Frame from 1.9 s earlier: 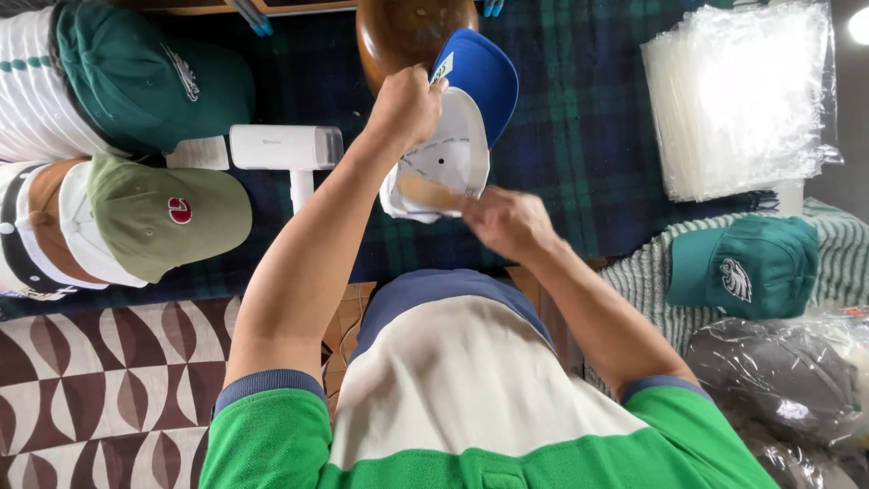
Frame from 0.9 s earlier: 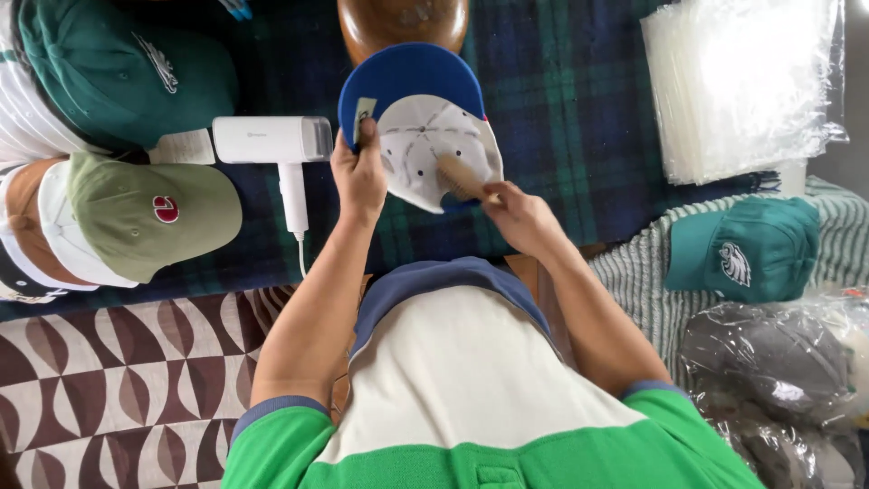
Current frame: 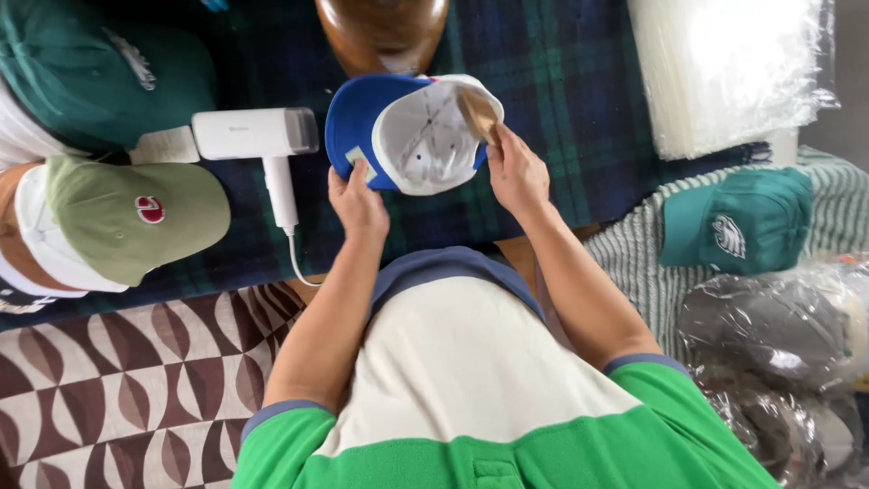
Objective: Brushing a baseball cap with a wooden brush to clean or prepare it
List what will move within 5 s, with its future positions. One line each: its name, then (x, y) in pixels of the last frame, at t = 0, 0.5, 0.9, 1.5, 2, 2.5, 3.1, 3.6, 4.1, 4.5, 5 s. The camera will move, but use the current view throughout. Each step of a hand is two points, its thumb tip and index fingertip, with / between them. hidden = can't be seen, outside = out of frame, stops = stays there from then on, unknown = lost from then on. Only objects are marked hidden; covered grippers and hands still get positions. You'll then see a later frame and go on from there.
white baseball cap with blue brim: (414, 133) (417, 142) (399, 145) (412, 135) (403, 138) (415, 152) (429, 132) (433, 143) (419, 142) (421, 140) (422, 132)
wooden brush: (482, 120) (457, 143) (443, 135) (409, 155) (440, 151) (456, 151) (407, 161) (426, 153) (417, 159) (445, 149) (409, 176)
left hand: (366, 159)/(352, 154) (371, 159)/(359, 154) (356, 175)/(353, 166) (360, 177)/(356, 162) (360, 180)/(355, 171) (384, 203)/(363, 195) (408, 187)/(402, 185) (407, 195)/(401, 194) (402, 197)/(396, 195) (394, 189)/(385, 189) (391, 188)/(389, 187)
right hand: (490, 148)/(497, 125) (468, 175)/(475, 153) (454, 167)/(453, 153) (441, 179)/(441, 159) (450, 186)/(445, 172) (468, 174)/(471, 160) (433, 182)/(427, 170) (448, 180)/(438, 165) (443, 179)/(445, 173) (463, 179)/(460, 172) (442, 193)/(434, 178)

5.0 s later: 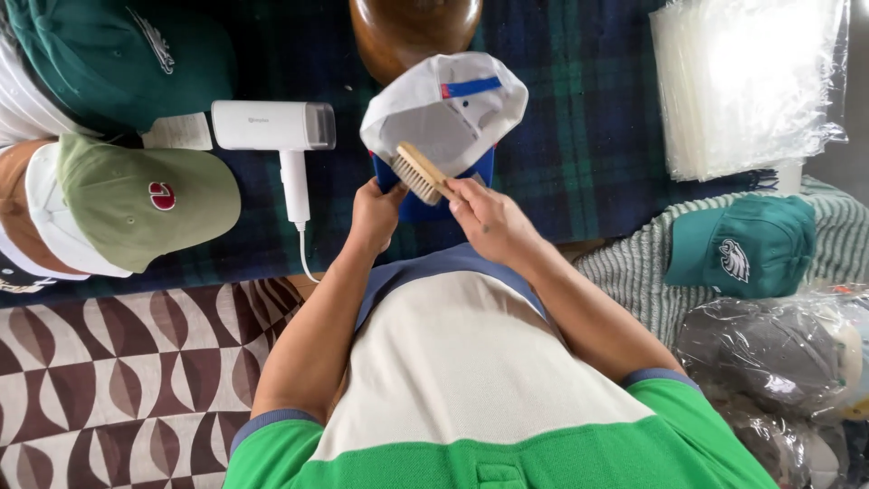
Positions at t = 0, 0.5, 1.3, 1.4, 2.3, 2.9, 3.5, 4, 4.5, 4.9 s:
white baseball cap with blue brim: (440, 132) (453, 153) (443, 146) (444, 144) (437, 149) (423, 119) (427, 116) (425, 122) (441, 130) (427, 122)
wooden brush: (426, 175) (482, 142) (445, 150) (434, 160) (422, 59) (456, 122) (433, 155) (458, 151) (426, 171) (434, 178)
left hand: (404, 186)/(402, 185) (411, 188)/(406, 189) (395, 157)/(387, 160) (400, 153)/(390, 155) (422, 121)/(419, 106) (370, 137)/(374, 147) (369, 141)/(372, 150) (374, 144)/(378, 161) (391, 139)/(386, 155) (384, 138)/(382, 163)
right hand: (459, 194)/(452, 178) (485, 174)/(490, 171) (476, 182)/(471, 162) (462, 191)/(457, 172) (447, 111)/(450, 98) (477, 164)/(474, 167) (458, 188)/(454, 170) (471, 191)/(471, 171) (449, 200)/(442, 185) (456, 195)/(452, 182)

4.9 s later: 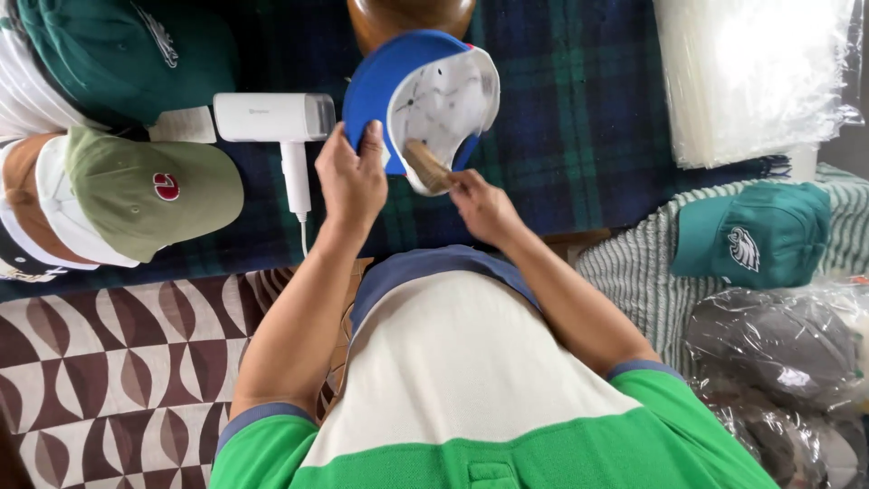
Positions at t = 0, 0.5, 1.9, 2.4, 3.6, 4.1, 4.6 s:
white baseball cap with blue brim: (421, 109) (424, 113) (405, 86) (428, 92) (450, 86) stops
wooden brush: (432, 168) (439, 128) (474, 47) (446, 167) (453, 118) (426, 161) (456, 111)
left hand: (377, 125)/(376, 151) (373, 130)/(378, 155) (357, 65)/(366, 89) (377, 64)/(386, 85) (419, 40)/(417, 14) (421, 38)/(419, 17) (439, 39)/(438, 35)
right hand: (454, 185)/(450, 172) (459, 172)/(456, 151) (481, 113)/(493, 104) (471, 177)/(463, 161) (476, 164)/(462, 144) (462, 189)/(453, 167) (490, 152)/(476, 133)

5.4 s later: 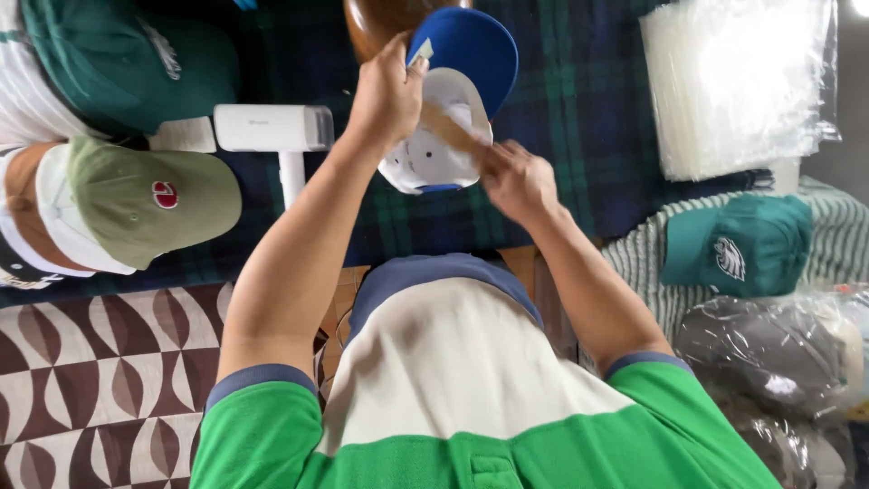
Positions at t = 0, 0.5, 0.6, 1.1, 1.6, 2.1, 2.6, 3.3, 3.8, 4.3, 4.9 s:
white baseball cap with blue brim: (451, 102) (461, 105) (468, 102) (451, 100) (429, 101) (428, 106) (434, 148) (443, 148) (442, 146) (460, 153) (467, 167)
wooden brush: (455, 134) (442, 193) (460, 139) (441, 168) (451, 127) (487, 141) (465, 121) (472, 156) (494, 148) (409, 194) (413, 181)
left hand: (430, 61)/(428, 38) (431, 61)/(431, 35) (433, 63)/(432, 39) (395, 109)/(379, 91) (381, 115)/(362, 96) (374, 125)/(354, 109) (407, 186)/(394, 177) (408, 188)/(402, 185) (408, 182)/(391, 160) (417, 205)/(411, 185) (414, 210)/(409, 190)
right hand: (477, 175)/(477, 163) (478, 205)/(465, 194) (480, 180)/(471, 155) (463, 183)/(464, 169) (467, 177)/(467, 156) (491, 176)/(493, 156) (488, 154)/(488, 130) (482, 179)/(485, 166) (506, 188)/(515, 171) (437, 187)/(442, 174) (441, 191)/(454, 186)

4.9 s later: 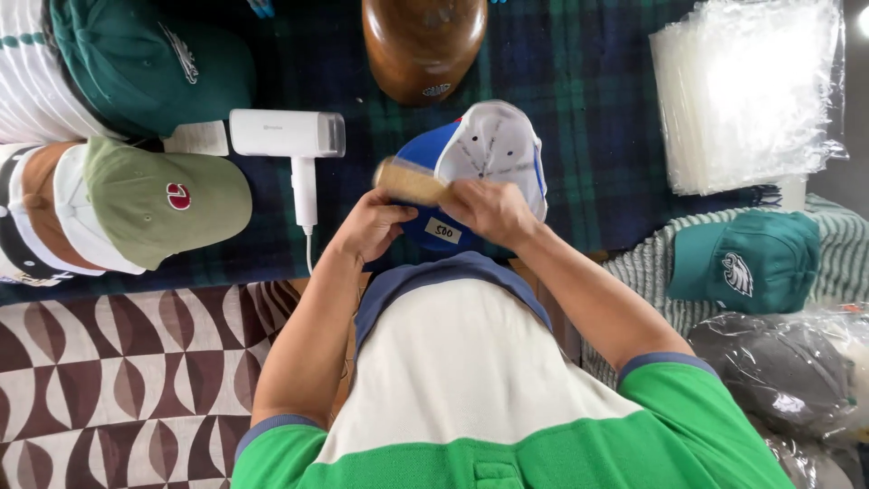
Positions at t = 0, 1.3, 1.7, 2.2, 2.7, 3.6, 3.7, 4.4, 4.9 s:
white baseball cap with blue brim: (472, 171) (465, 129) (462, 127) (454, 118) (447, 130) (439, 125) (439, 132) (425, 134) (411, 121)
wooden brush: (418, 185) (446, 178) (446, 200) (446, 153) (445, 150) (466, 162) (460, 144) (457, 131) (521, 140)
left hand: (419, 214)/(415, 193) (402, 139)/(414, 136) (392, 146)/(401, 142) (380, 159)/(382, 152) (380, 147)/(384, 141) (395, 95)/(385, 113) (396, 87)/(385, 109) (416, 58)/(404, 54) (386, 54)/(380, 47)
right hand: (447, 195)/(459, 190) (470, 194)/(488, 192) (473, 218)/(489, 220) (464, 184)/(455, 181) (469, 193)/(470, 172) (482, 196)/(478, 179) (480, 186)/(477, 163) (486, 155)/(480, 143) (531, 169)/(530, 168)

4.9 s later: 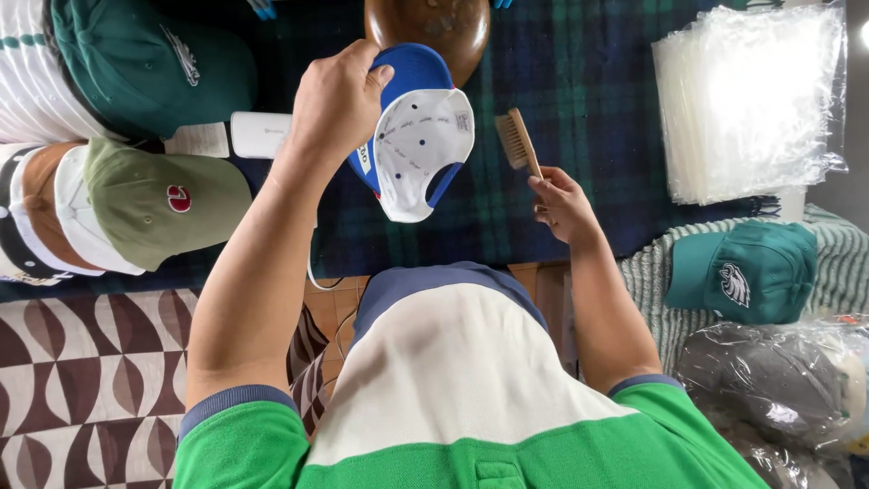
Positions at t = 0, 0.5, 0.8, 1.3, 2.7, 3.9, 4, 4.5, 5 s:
white baseball cap with blue brim: (413, 133) (446, 132) (439, 146) (437, 121) (428, 112) (425, 150) stops
wooden brush: (523, 149) (536, 152) (536, 152) (536, 152) (536, 152) (536, 152) (536, 152) (535, 158) (535, 164)
left hand: (388, 67)/(383, 59) (437, 185)/(451, 178) (427, 256)/(437, 246) (382, 68)/(394, 31) (349, 70)/(364, 64) (411, 90)/(414, 64) (422, 75)/(424, 58) (416, 58)/(413, 72) (369, 159)/(360, 133)
right hand: (532, 178)/(531, 176) (511, 122)/(477, 130) (504, 95)/(488, 78) (481, 46)/(476, 19) (507, 80)/(485, 78) (452, 86)/(453, 62) (439, 71)/(440, 61) (438, 53)/(440, 78) (529, 185)/(556, 176)

